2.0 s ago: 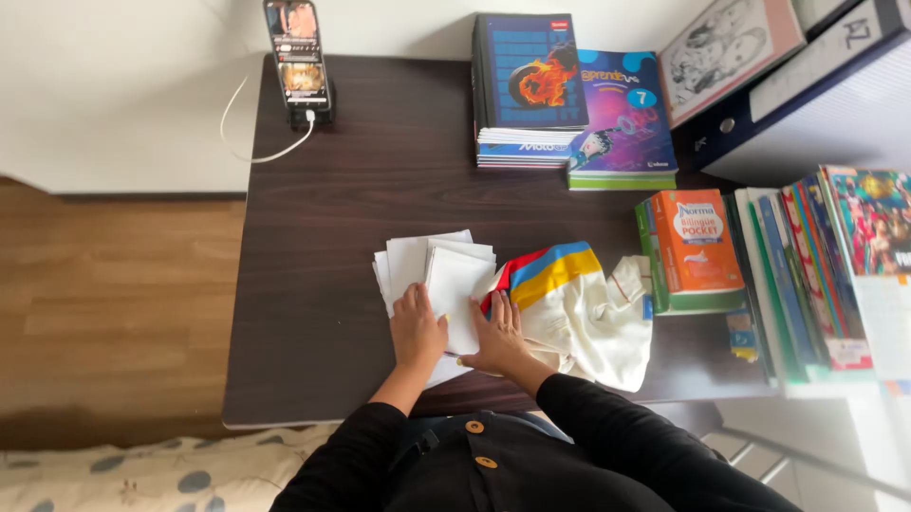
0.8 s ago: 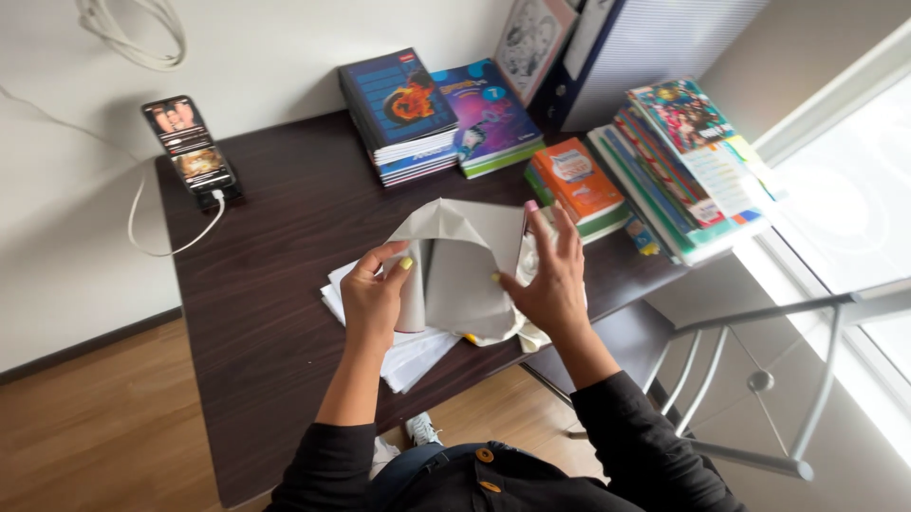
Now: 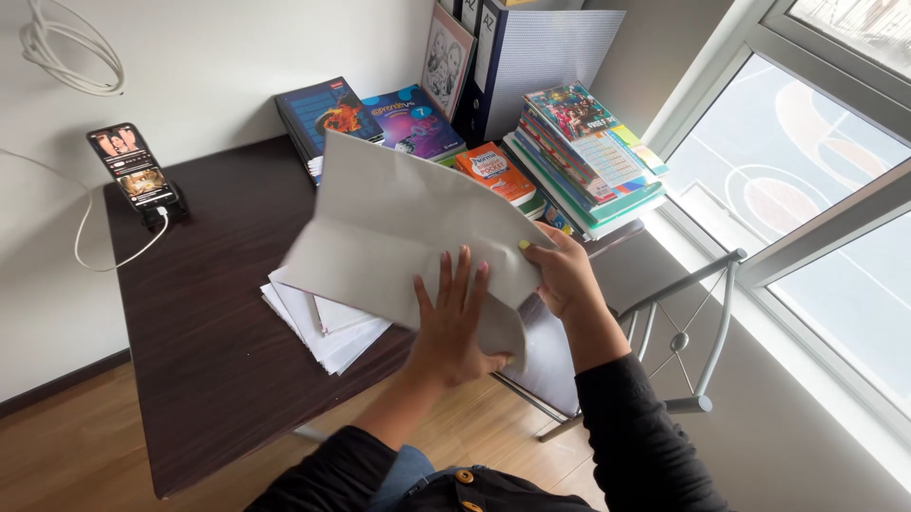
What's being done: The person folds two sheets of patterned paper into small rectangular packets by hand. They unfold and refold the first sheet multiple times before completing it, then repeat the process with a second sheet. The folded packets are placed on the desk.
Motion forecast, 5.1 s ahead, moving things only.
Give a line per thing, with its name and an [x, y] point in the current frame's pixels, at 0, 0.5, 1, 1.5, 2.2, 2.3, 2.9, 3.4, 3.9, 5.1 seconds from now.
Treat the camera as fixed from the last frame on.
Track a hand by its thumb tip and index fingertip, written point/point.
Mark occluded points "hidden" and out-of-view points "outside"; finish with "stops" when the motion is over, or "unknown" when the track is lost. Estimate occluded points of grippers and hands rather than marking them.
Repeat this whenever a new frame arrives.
purple heart-patterned wrapping paper with white back: [416, 239] [454, 226] [439, 248] [450, 295] [464, 268] [443, 268] [450, 276] [410, 185] [514, 200] [477, 224]
left hand: [503, 361]/[486, 263] [473, 293]/[461, 283] [471, 284]/[481, 267] [405, 240]/[400, 232] [489, 269]/[456, 208] [528, 288]/[479, 212] [454, 172]/[466, 169] [392, 51]/[407, 61] [385, 226]/[393, 238] [309, 170]/[297, 153]
right hand: [519, 248]/[530, 224] [548, 220]/[549, 210] [479, 283]/[485, 223] [518, 240]/[510, 225] [538, 198]/[542, 193] [506, 208]/[505, 190] [546, 160]/[546, 98] [549, 150]/[541, 157] [633, 132]/[626, 138] [662, 187]/[662, 175]

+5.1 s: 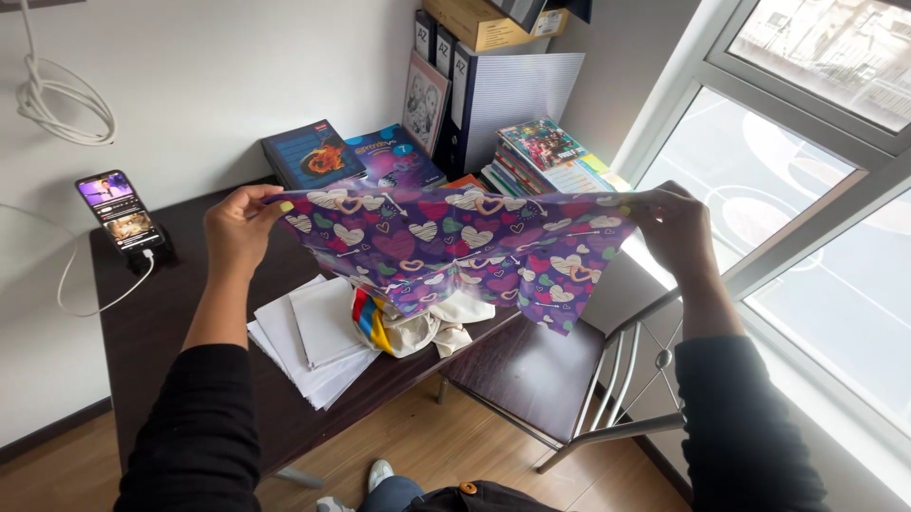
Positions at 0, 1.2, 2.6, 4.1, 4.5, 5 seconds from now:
purple heart-patterned wrapping paper with white back: [455, 249] [509, 264] [531, 260] [519, 322] [516, 298] [535, 276]
left hand: [293, 205]/[281, 189] [558, 181]/[565, 177] [418, 233]/[372, 162] [403, 234]/[413, 247] [392, 233]/[403, 253] [543, 214]/[550, 207]
right hand: [626, 207]/[625, 196] [609, 161]/[609, 175] [594, 237]/[591, 231] [649, 274]/[642, 274] [668, 259]/[650, 264] [584, 205]/[575, 205]

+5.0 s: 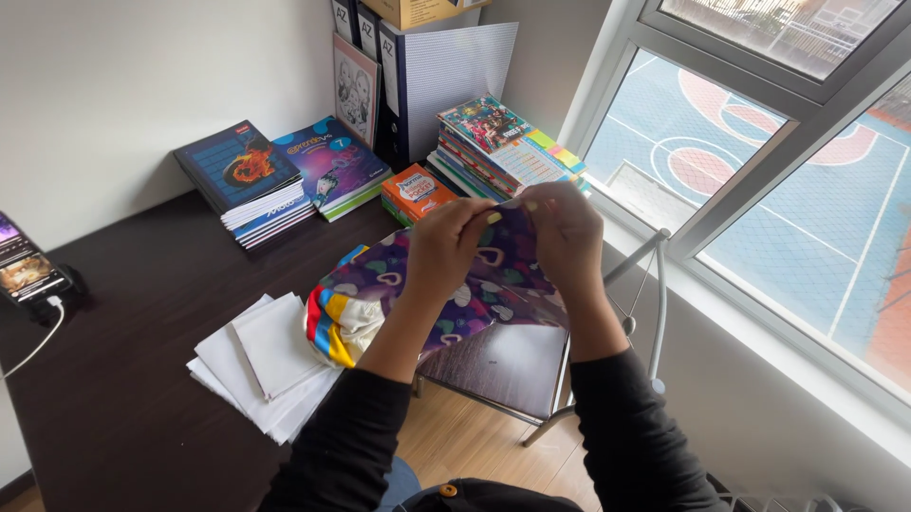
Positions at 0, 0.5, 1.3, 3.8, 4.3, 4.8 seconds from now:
purple heart-patterned wrapping paper with white back: [491, 277] [410, 238] [329, 199] [328, 179] [340, 188] [335, 189]
left hand: [491, 211]/[498, 202] [401, 163]/[411, 160] [256, 131]/[266, 132] [333, 112]/[331, 114] [346, 111]/[345, 112] [347, 115]/[343, 121]
right hand: [533, 196]/[523, 197] [423, 180]/[419, 175] [370, 144]/[369, 143] unknown

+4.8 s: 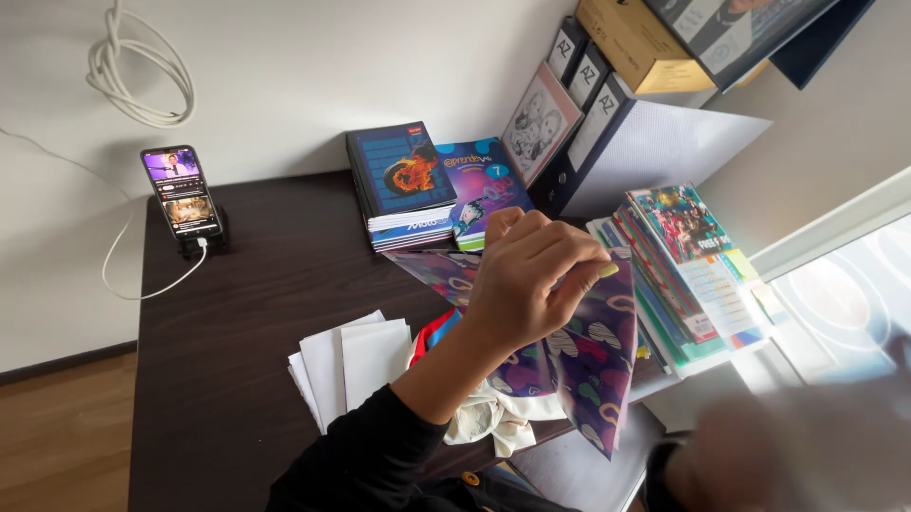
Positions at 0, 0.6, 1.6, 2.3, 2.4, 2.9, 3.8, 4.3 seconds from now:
purple heart-patterned wrapping paper with white back: [558, 341] [561, 341] [516, 299] [551, 285] [554, 280] [480, 296] [544, 316] [540, 302]
left hand: [613, 260]/[602, 264] [592, 266]/[596, 266] [502, 256]/[508, 233] [386, 264]/[395, 258] [378, 238]/[382, 232] [478, 255]/[490, 249] [462, 242]/[453, 240] [507, 256]/[510, 249]
right hand: [713, 452]/[775, 449] [609, 265]/[611, 272] [563, 241]/[566, 235] [690, 235]/[688, 234] [691, 234]/[688, 231] [528, 269]/[550, 223] [632, 259]/[626, 241] [612, 244]/[588, 239]

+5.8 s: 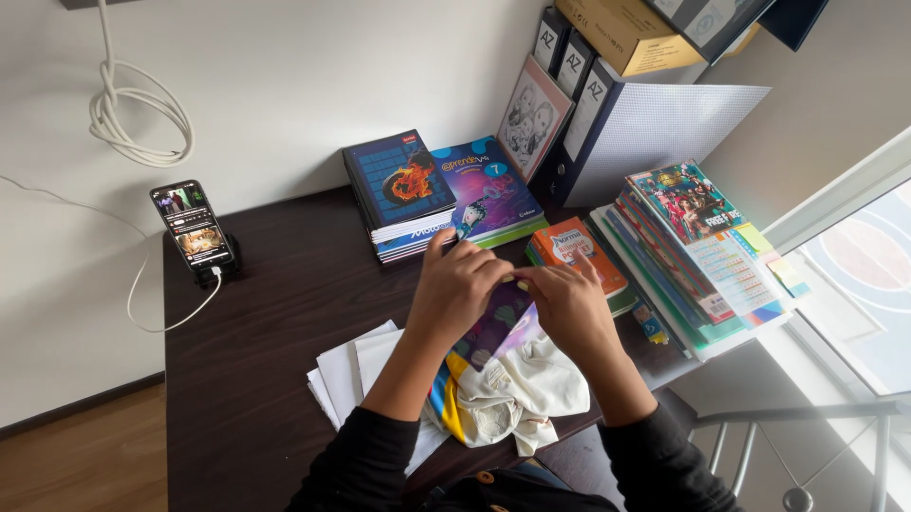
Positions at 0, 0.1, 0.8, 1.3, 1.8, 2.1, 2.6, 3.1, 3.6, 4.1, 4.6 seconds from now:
purple heart-patterned wrapping paper with white back: [501, 320] [513, 318] [499, 308] [532, 249] [520, 237] [521, 240] [511, 302] [515, 294] [518, 310] [516, 323] [519, 319]
left hand: [503, 268]/[508, 269] [485, 268]/[487, 268] [454, 267]/[469, 267] [477, 272]/[475, 255] [436, 248]/[459, 283] [443, 250]/[452, 272] [517, 270]/[500, 275] [476, 259]/[481, 256] [490, 263]/[502, 245] [490, 259]/[497, 253] [489, 256]/[504, 254]
right hand: [520, 285]/[520, 277] [540, 282]/[537, 275] [571, 275]/[570, 281] [568, 262]/[562, 261] [549, 282]/[572, 235] [558, 285]/[571, 238] [535, 300]/[540, 253] [544, 284]/[552, 245] [545, 271]/[542, 270] [541, 273]/[559, 282] [546, 275]/[567, 286]

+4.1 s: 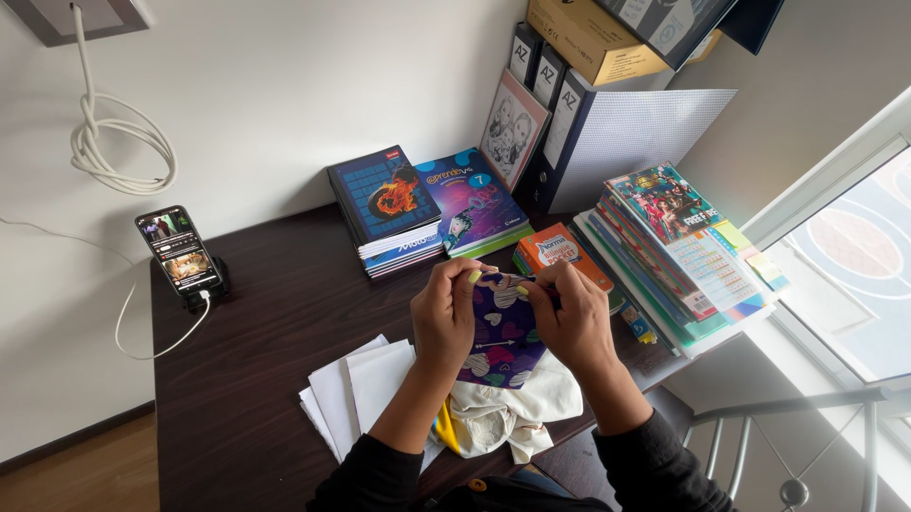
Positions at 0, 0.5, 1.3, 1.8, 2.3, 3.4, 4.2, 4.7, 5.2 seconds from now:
purple heart-patterned wrapping paper with white back: [501, 330] [503, 326] [513, 342] [534, 325] [544, 350] [724, 306] [765, 314] [739, 269] [669, 286]
left hand: [472, 269]/[479, 263] [470, 266]/[485, 264] [492, 281]/[503, 277] [527, 281]/[525, 247] [561, 299]/[557, 298] [784, 274]/[768, 274] [757, 267]/[729, 261] [662, 245]/[696, 251] [680, 298]/[628, 236]
right hand: [523, 280]/[541, 288] [528, 282]/[549, 291] [551, 293]/[562, 285] [544, 276]/[559, 278] [555, 310]/[567, 312] [709, 295]/[704, 296] [775, 282]/[769, 290] [742, 327]/[685, 275] [716, 257]/[725, 271]

